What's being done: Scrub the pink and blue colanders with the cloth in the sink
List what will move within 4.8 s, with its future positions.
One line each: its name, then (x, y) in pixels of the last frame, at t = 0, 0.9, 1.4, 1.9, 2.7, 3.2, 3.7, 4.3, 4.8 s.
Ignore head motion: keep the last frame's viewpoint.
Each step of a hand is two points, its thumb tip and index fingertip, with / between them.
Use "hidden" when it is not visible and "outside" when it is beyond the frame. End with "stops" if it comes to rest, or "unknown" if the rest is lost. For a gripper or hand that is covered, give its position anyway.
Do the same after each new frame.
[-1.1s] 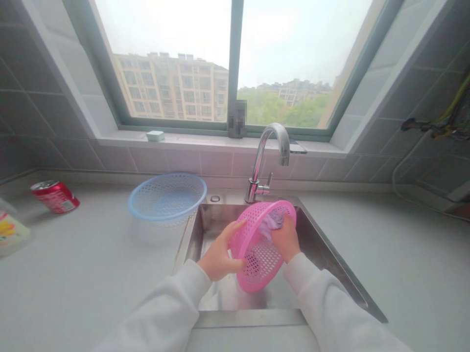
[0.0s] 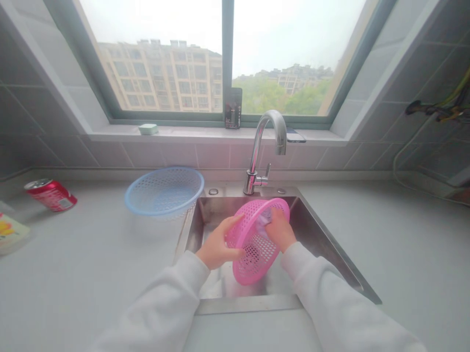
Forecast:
pink plastic colander: (258, 241) (260, 241) (261, 242) (258, 243) (260, 237) (264, 240) (259, 234) (254, 226) (258, 231)
pale lavender cloth: (264, 221) (267, 226) (250, 259) (266, 224) (264, 222) (262, 221) (261, 229) (250, 233) (245, 238)
left hand: (246, 254)/(244, 216) (247, 255)/(247, 216) (246, 250)/(246, 214) (246, 254)/(245, 216) (246, 248)/(242, 213) (248, 252)/(244, 216) (246, 246)/(240, 209) (237, 232)/(231, 202) (240, 235)/(235, 205)
right hand: (268, 222)/(265, 214) (269, 223)/(266, 217) (245, 254)/(240, 252) (267, 223)/(265, 217) unknown

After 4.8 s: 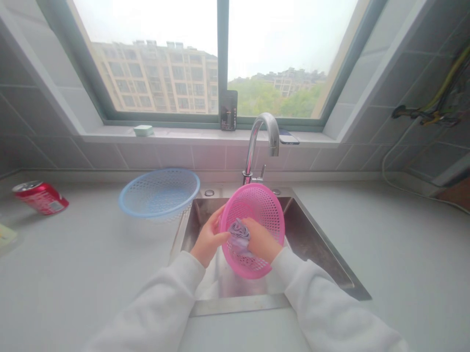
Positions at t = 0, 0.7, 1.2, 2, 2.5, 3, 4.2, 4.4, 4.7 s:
pink plastic colander: (253, 231) (253, 233) (255, 240) (251, 234) (250, 233) (258, 241) (246, 223) (247, 224) (254, 229)
pale lavender cloth: (240, 239) (251, 221) (249, 224) (239, 246) (255, 226) (257, 213) (249, 228) (254, 220) (261, 213)
left hand: (234, 235)/(230, 205) (235, 238)/(232, 207) (238, 241)/(236, 209) (234, 230)/(229, 207) (229, 230)/(226, 207) (237, 243)/(237, 211) (222, 221)/(219, 203) (223, 223)/(220, 203) (229, 232)/(226, 204)
right hand: (240, 238)/(237, 229) (252, 225)/(249, 216) (250, 226)/(247, 217) (245, 248)/(233, 242) (254, 228)/(253, 221) (256, 216)/(254, 207) (247, 230)/(248, 226) (253, 222)/(254, 218) (263, 214)/(263, 207)

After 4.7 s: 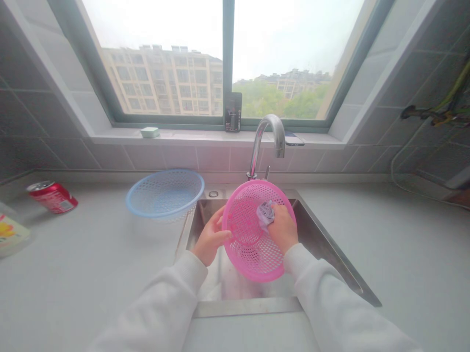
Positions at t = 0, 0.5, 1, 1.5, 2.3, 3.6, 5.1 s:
pink plastic colander: (259, 231) (261, 239) (262, 234) (253, 229) (257, 236) (257, 244) (260, 239)
pale lavender cloth: (266, 215) (265, 215) (251, 235) (244, 244) (262, 219) (256, 259) (262, 245)
left hand: (235, 233)/(231, 206) (243, 249)/(242, 214) (247, 248)/(242, 213) (230, 224)/(227, 205) (238, 235)/(236, 209) (240, 237)/(239, 212) (247, 250)/(246, 216)
right hand: (267, 216)/(267, 209) (265, 217)/(263, 208) (244, 237)/(239, 228) (251, 243)/(240, 240) (266, 222)/(262, 212) (259, 254)/(245, 248) (264, 235)/(260, 236)

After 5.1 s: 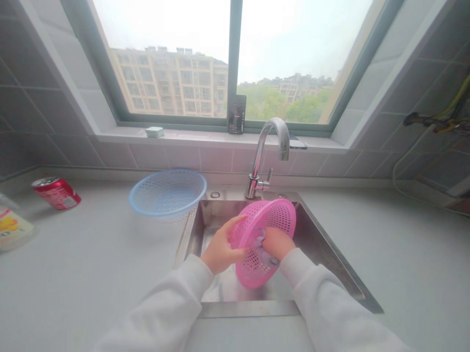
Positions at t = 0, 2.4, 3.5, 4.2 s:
pale lavender cloth: (263, 247) (266, 220) (246, 243) (248, 233)
left hand: (248, 252)/(248, 218) (244, 241)/(241, 215) (239, 232)/(235, 211) (239, 230)/(236, 214)
right hand: (265, 237)/(261, 238) (267, 221)/(266, 216) (248, 245)/(242, 236) (248, 234)/(246, 229)

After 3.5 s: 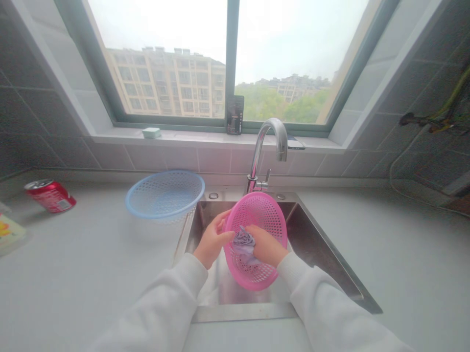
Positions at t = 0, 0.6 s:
pale lavender cloth: (245, 244) (247, 234)
right hand: (246, 246)/(241, 237) (247, 235)/(245, 230)

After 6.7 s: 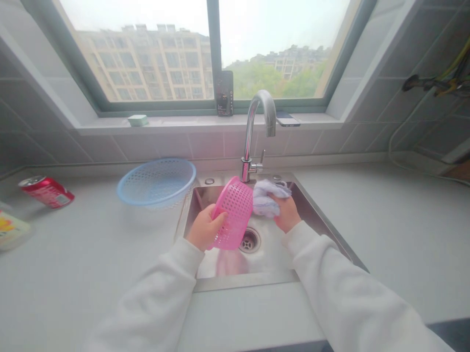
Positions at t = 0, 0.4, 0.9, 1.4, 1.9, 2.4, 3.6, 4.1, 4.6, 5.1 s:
pink plastic colander: (233, 214) (235, 231) (233, 232) (230, 226) (231, 224) (234, 222) (230, 228) (231, 222) (234, 226) (235, 227)
pale lavender cloth: (268, 198) (262, 206) (260, 208) (259, 204) (255, 202) (262, 200) (252, 211) (258, 204) (262, 202) (264, 202)
left hand: (230, 213)/(224, 214) (235, 228)/(233, 228) (234, 229)/(232, 228) (234, 225)/(232, 225) (234, 220)/(231, 224) (234, 221)/(231, 226) (229, 226)/(227, 225) (230, 222)/(227, 223) (233, 225)/(229, 225) (233, 226)/(227, 226)
right hand: (267, 189)/(266, 190) (255, 202)/(255, 197) (255, 202)/(252, 201) (255, 204)/(253, 199) (250, 203)/(250, 200) (261, 199)/(257, 197) (249, 209)/(245, 209) (255, 204)/(251, 202) (260, 200)/(256, 201) (262, 197)/(259, 199)

